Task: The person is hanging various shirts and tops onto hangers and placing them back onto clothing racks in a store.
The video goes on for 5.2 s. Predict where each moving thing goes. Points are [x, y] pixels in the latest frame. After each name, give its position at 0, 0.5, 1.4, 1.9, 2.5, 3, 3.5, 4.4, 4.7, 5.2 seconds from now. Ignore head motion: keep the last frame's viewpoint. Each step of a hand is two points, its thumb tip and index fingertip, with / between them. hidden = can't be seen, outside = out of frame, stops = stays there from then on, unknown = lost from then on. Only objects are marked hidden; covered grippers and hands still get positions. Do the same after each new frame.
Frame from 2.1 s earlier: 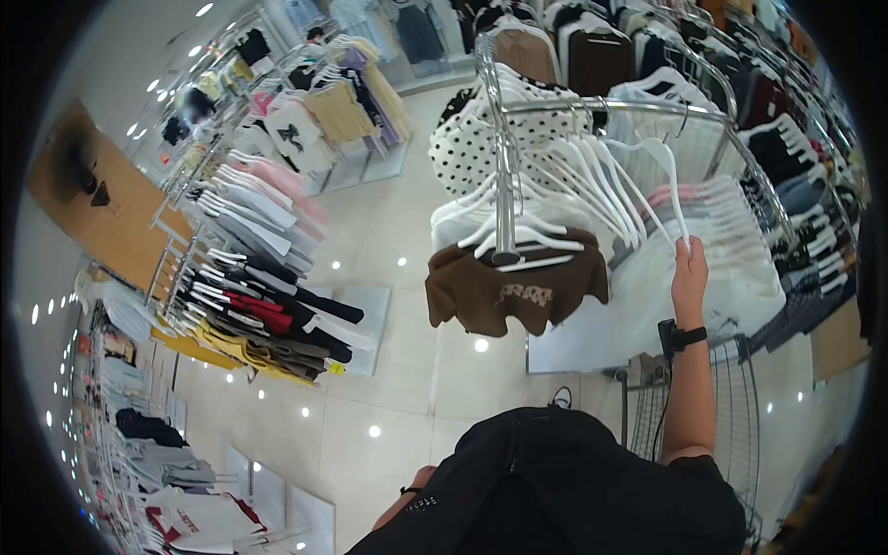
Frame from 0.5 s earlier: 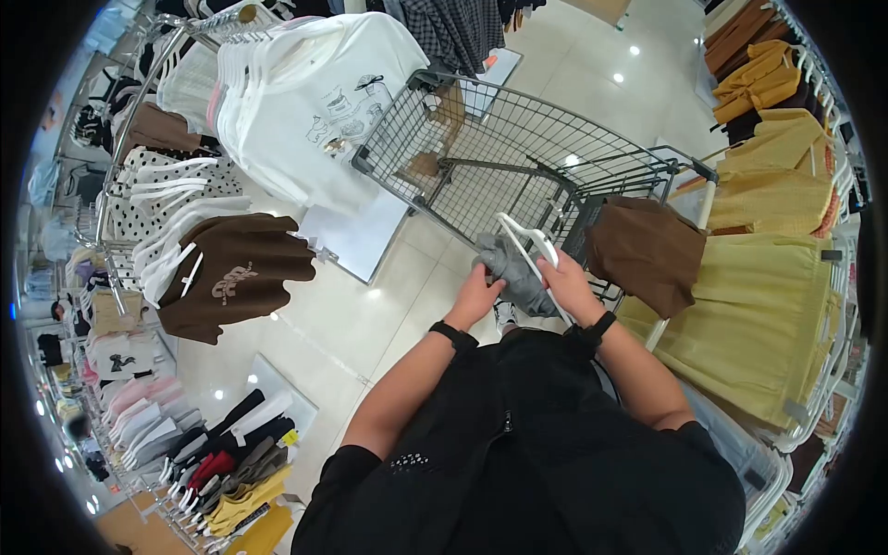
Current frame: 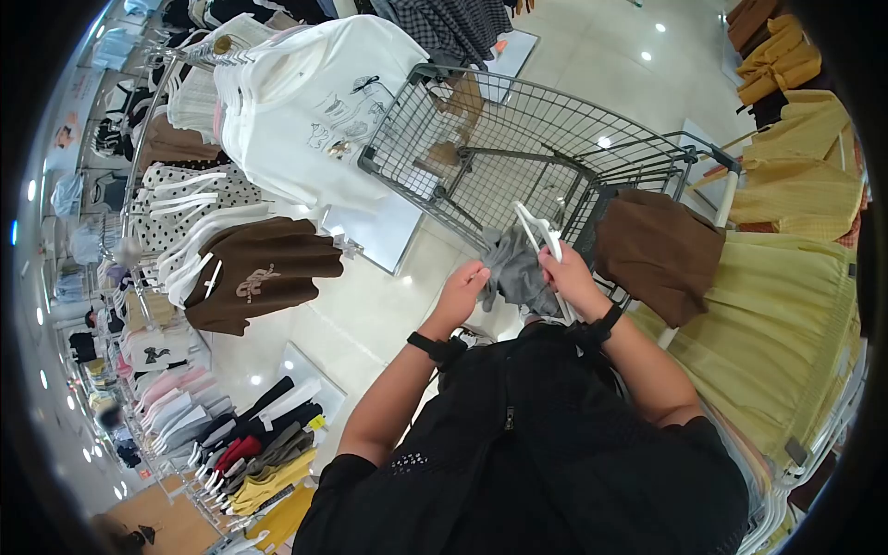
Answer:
white plastic hanger: [544, 239] [529, 242] [524, 240] [531, 240] [502, 232] [369, 354] [287, 377] [185, 385] [185, 335] [200, 285]
gray crop top: [519, 272] [486, 271] [489, 281] [489, 268] stops
bunch of brown tops on hangers: [258, 275] [258, 275] [258, 275] [258, 275] [258, 275] [258, 275] [258, 275] [249, 280] [276, 261] [303, 225]
bunch of white tops on hangers: [208, 236] [208, 236] [208, 236] [208, 236] [208, 236] [208, 236] [208, 236] [208, 236] [229, 257] [259, 245]
left hand: [486, 269]/[484, 276] [452, 254]/[465, 262] [483, 303]/[488, 301] [463, 258]/[463, 258] [433, 366]/[435, 370] [380, 389]/[372, 381] [290, 389]/[287, 384] [159, 379]/[168, 378] [162, 311]/[167, 302] [186, 282]/[184, 275]
right hand: [539, 254]/[541, 255] [522, 262]/[521, 256] [511, 264]/[518, 256] [518, 266]/[521, 256] [501, 267]/[501, 265] [371, 354]/[373, 346] [286, 369]/[286, 358] [188, 273]/[184, 267] [197, 255]/[197, 251] [204, 239]/[202, 229]

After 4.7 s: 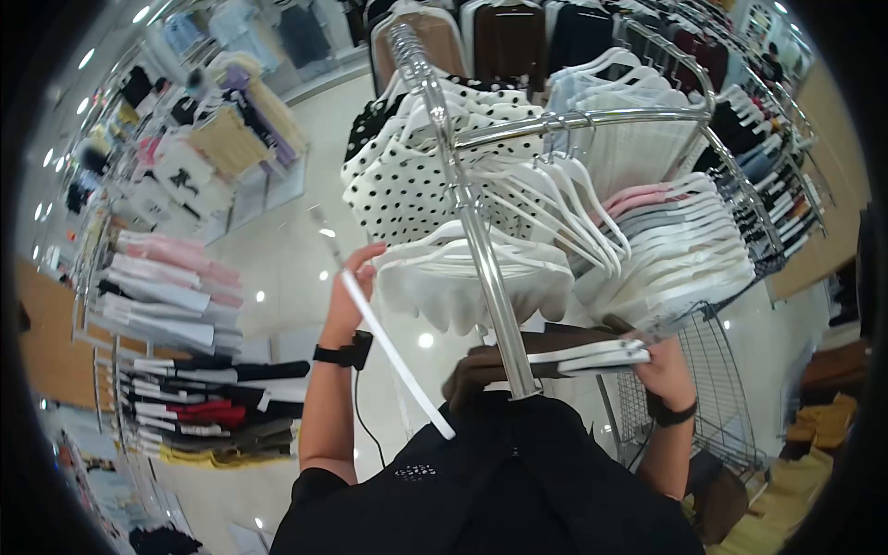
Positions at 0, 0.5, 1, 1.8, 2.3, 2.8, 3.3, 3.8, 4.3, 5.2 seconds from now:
white plastic hanger: [377, 330] [459, 298] [454, 368] [457, 388] [449, 391] [483, 417] [603, 451] [659, 503] [669, 515] [684, 431]
gray crop top: [655, 471] [655, 471] [655, 471] [655, 471] [655, 471] [655, 471] [655, 471] [655, 471] [678, 485] [661, 494]
bunch of brown tops on hangers: [555, 361] [655, 393] [589, 333] [477, 313] [474, 338] [474, 258] stops
bunch of white tops on hangers: [472, 277] [503, 298] [503, 346] [497, 372] [494, 368] [493, 357] stops
left hand: [370, 261]/[379, 253] [436, 266]/[439, 254] [428, 333]/[432, 312] [442, 389]/[457, 368] [440, 395]/[454, 381] [464, 423]/[467, 416] [575, 450]/[573, 443] [672, 446]/[671, 438] [683, 456]/[686, 456] [735, 530]/[723, 534]
right hand: [626, 354]/[627, 349] [722, 413]/[731, 406] [631, 308]/[639, 295] [537, 292]/[542, 278] [533, 338]/[532, 317] [586, 377]/[591, 363] [610, 463]/[614, 464] [660, 506]/[660, 503] [672, 523]/[671, 521] [660, 458]/[663, 421]

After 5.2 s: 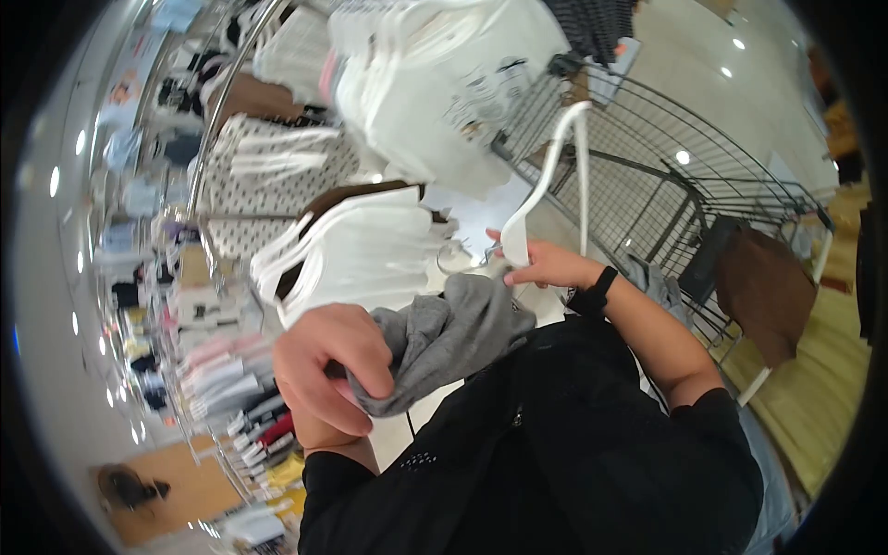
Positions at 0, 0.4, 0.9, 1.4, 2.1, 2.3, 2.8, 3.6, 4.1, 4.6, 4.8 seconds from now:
white plastic hanger: [544, 222] [455, 280] [325, 345] [300, 438] [425, 479] [568, 373] [551, 233] [399, 437] [358, 383] [381, 417] [372, 426]
gray crop top: [444, 336] [391, 360] [430, 387] [423, 406] [461, 409] [426, 398] [370, 383] [406, 450] [348, 462] [406, 412] [402, 416]
left hand: [360, 421]/[364, 420] [279, 421]/[275, 416] [400, 434]/[404, 425] [400, 425]/[400, 411] [385, 435]/[380, 426] [336, 439]/[324, 435] [265, 443]/[245, 449] [359, 485]/[331, 485] [303, 489]/[287, 487] [351, 451]/[339, 450] [362, 433]/[352, 431]
right hand: [512, 277]/[495, 228] [468, 312]/[472, 313] [356, 394]/[359, 387] [337, 456]/[332, 452] [434, 430]/[436, 426] [515, 375]/[522, 365] [535, 279]/[537, 271] [450, 419]/[377, 461] [385, 345]/[395, 382] [370, 414]/[390, 404] [355, 422]/[375, 409]

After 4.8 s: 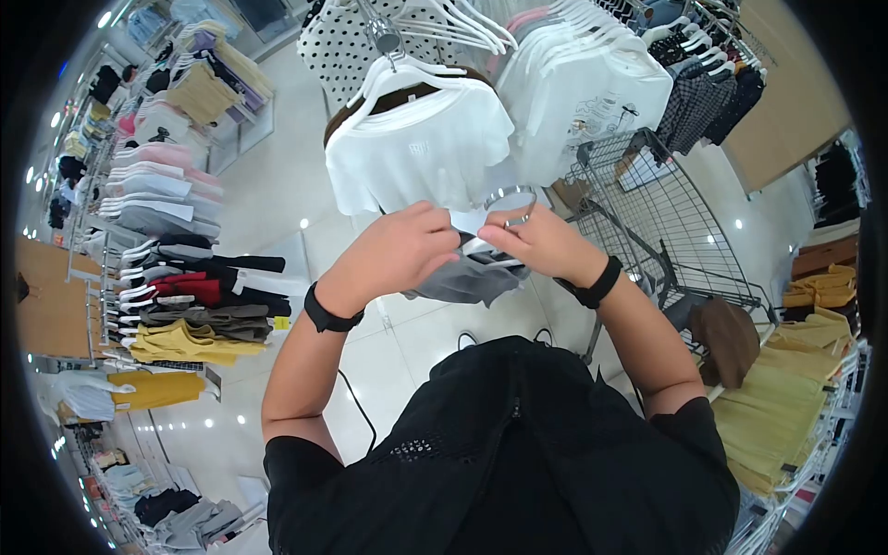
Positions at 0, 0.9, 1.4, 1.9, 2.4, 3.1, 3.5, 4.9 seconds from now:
white plastic hanger: [486, 246] [468, 221] [564, 93] [506, 30] [455, 14] [412, 33] [404, 23] [401, 45]
gray crop top: [469, 275] [457, 269] [571, 139] [520, 40] [495, 12] [461, 28] [441, 18] [431, 38]
bunch of white tops on hangers: [419, 150] [419, 150] [428, 141] [405, 146] [408, 154] [409, 164] [416, 160] [437, 149]
left hand: [456, 253]/[445, 245] [401, 255]/[401, 235] [383, 120]/[371, 92] [363, 106]/[361, 84] [362, 101]/[363, 94] [355, 110]/[361, 94] [360, 113]/[363, 98] [370, 115]/[371, 100]
right hand: [485, 223]/[497, 229] [556, 244]/[563, 232] [618, 129]/[626, 123] [554, 51]/[558, 44] [502, 23]/[504, 15] [447, 26]/[448, 23] [445, 16]/[444, 12] [444, 41]/[448, 38]

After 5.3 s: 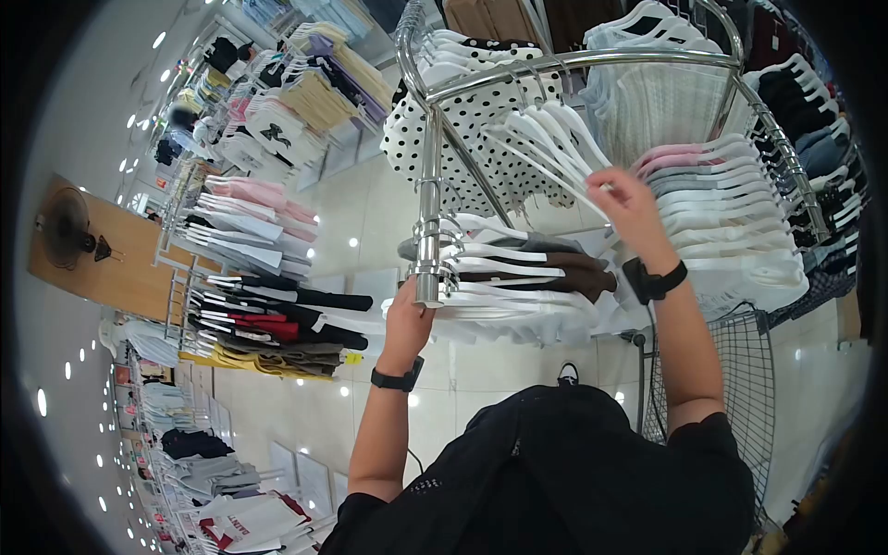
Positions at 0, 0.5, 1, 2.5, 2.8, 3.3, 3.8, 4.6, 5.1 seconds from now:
gray crop top: [646, 489] [646, 489] [646, 489] [646, 489] [646, 489] [651, 512] [562, 503] [509, 508] [542, 499]
bunch of white tops on hangers: [506, 312] [486, 312] [500, 302] stops
bunch of empty white hangers: [558, 153] [566, 154] [623, 145] [616, 159] stops
white plastic hanger: hidden hidden hidden outside [667, 550] [687, 541] [677, 501] [506, 528] [558, 533]
left hand: [434, 298]/[430, 277] [385, 338]/[376, 325] [451, 429]/[453, 427] [514, 469]/[514, 472] [599, 506]/[601, 499] [664, 532]/[667, 529] outside outside/[447, 548] outside/[503, 551]
right hand: [584, 198]/[588, 180] [603, 195]/[611, 175] [635, 185]/[646, 185] outside [677, 546]/[669, 552] [697, 538]/[693, 538] [638, 529]/[651, 510] [499, 551]/[502, 539] [565, 553]/[566, 546]

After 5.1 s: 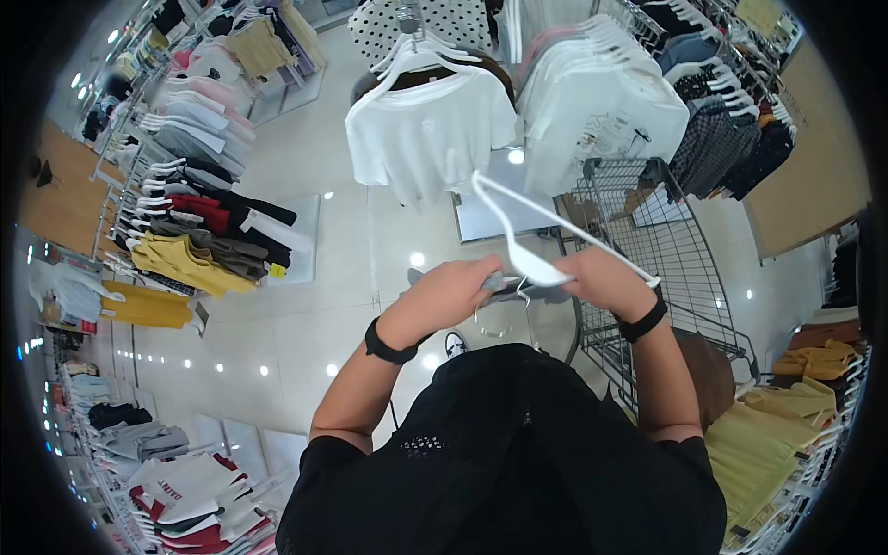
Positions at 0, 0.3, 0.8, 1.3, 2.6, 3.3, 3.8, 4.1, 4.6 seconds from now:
gray crop top: [506, 289] [548, 313] [572, 299] [556, 264] [385, 252] [330, 254] [363, 252] [387, 253] [496, 177]
white plastic hanger: [544, 247] [583, 261] [596, 246] [666, 165] [527, 149] [385, 219] [366, 218] [390, 224] [532, 139]
left hand: [487, 278]/[494, 270] [542, 250]/[531, 252] [593, 228]/[579, 229] [438, 248]/[443, 224] [396, 176]/[426, 177] [277, 198]/[284, 209] [338, 227]/[336, 218] [367, 232]/[365, 228] [388, 163]/[385, 142]
right hand: [564, 280]/[559, 271] [599, 301]/[593, 297] [574, 298]/[574, 269] [648, 200]/[649, 179] [625, 172]/[541, 172] [383, 209]/[402, 214] [366, 202]/[387, 206] [389, 218]/[403, 213] [549, 132]/[562, 133]

